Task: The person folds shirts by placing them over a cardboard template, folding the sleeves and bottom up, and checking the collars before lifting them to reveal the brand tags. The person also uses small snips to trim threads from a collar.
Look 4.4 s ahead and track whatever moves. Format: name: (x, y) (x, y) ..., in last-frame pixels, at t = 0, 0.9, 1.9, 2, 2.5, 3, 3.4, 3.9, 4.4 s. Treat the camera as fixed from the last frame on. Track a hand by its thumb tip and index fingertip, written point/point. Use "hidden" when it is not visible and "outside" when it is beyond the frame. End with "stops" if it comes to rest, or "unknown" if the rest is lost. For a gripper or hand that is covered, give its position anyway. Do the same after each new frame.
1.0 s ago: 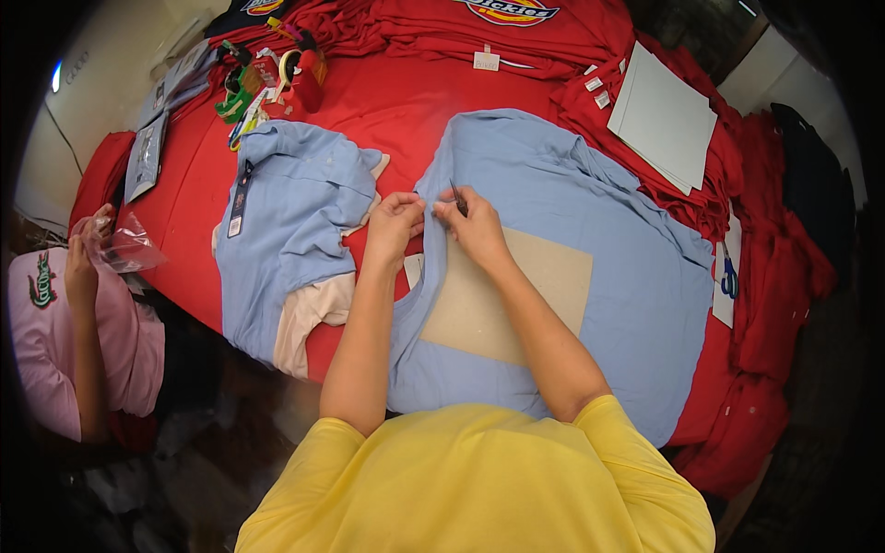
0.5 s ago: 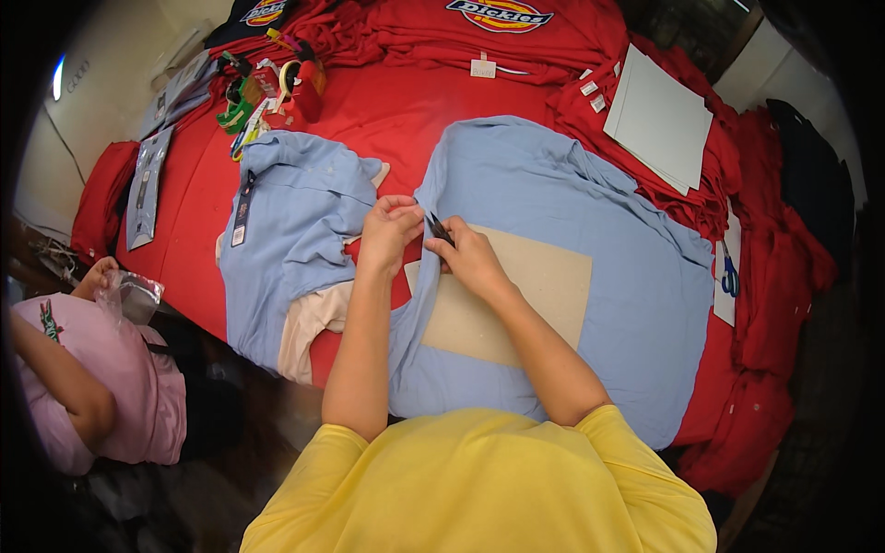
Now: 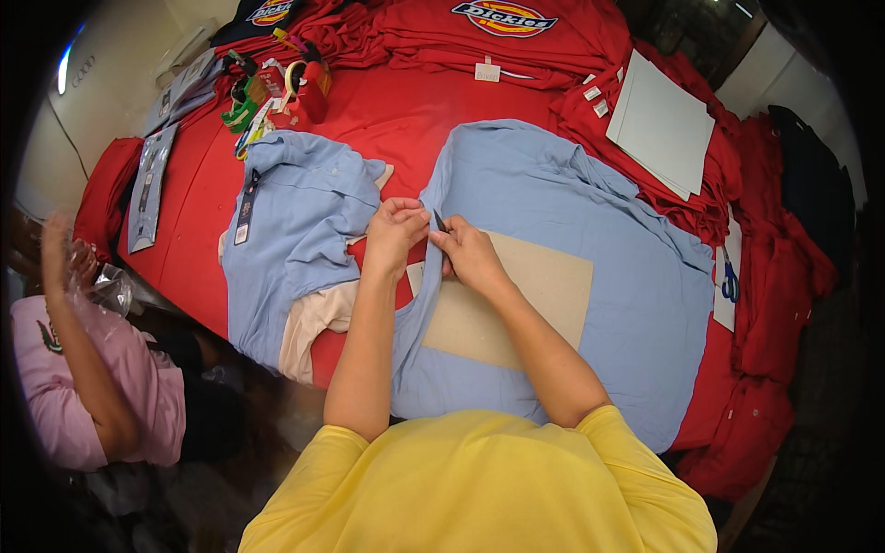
small black thread snips: (441, 224) (698, 267) (730, 265) stops
light blue shirt: (553, 221) (588, 244) (537, 211) (533, 213) (529, 216) (532, 218) (532, 218) (542, 214) (538, 210)
left hand: (425, 212)/(415, 203) (399, 221)/(403, 198) (372, 333)/(350, 321) (359, 339)/(341, 326) (400, 227)/(394, 213) (355, 220)/(350, 222) (344, 287)/(344, 271) (387, 203)/(380, 204) (309, 295)/(306, 283)
right hand: (433, 234)/(440, 238) (690, 271)/(705, 259) (732, 272)/(743, 266) (730, 256)/(739, 248) (464, 243)/(465, 224) (468, 256)/(482, 228) (514, 284)/(530, 243) stops

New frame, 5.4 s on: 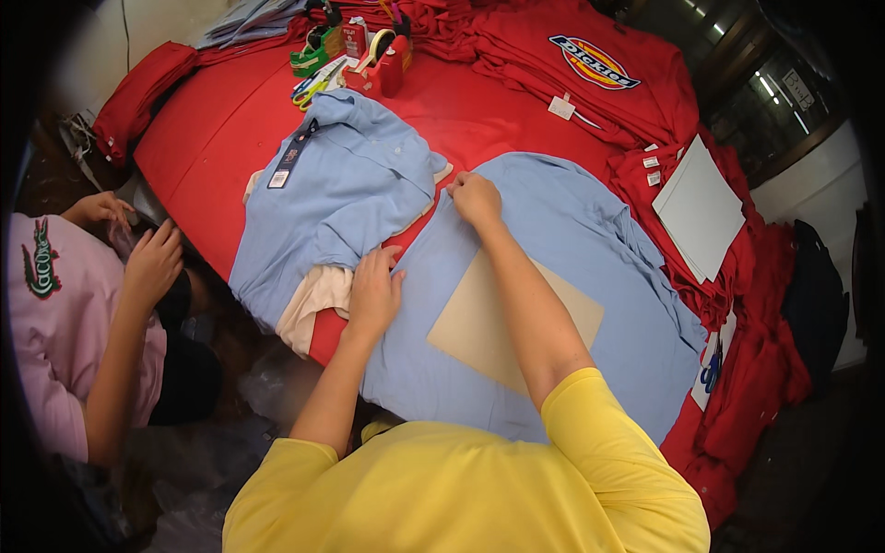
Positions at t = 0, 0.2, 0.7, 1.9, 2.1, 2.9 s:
light blue shirt: (556, 252) (546, 253) (597, 294) stops
tan cardboard template: (514, 324) (514, 324) (512, 315) (464, 290) (469, 277) (466, 284)
left hand: (400, 276)/(397, 248) (390, 284)/(391, 239) (390, 252)/(393, 232) (376, 258)/(376, 251) (375, 283)/(371, 274) (345, 268)/(353, 260)
right hand: (453, 181)/(460, 187) (398, 251)/(394, 252) (540, 313)/(556, 280) (513, 259)/(514, 252) (512, 240)/(514, 232) (512, 250)/(516, 240)

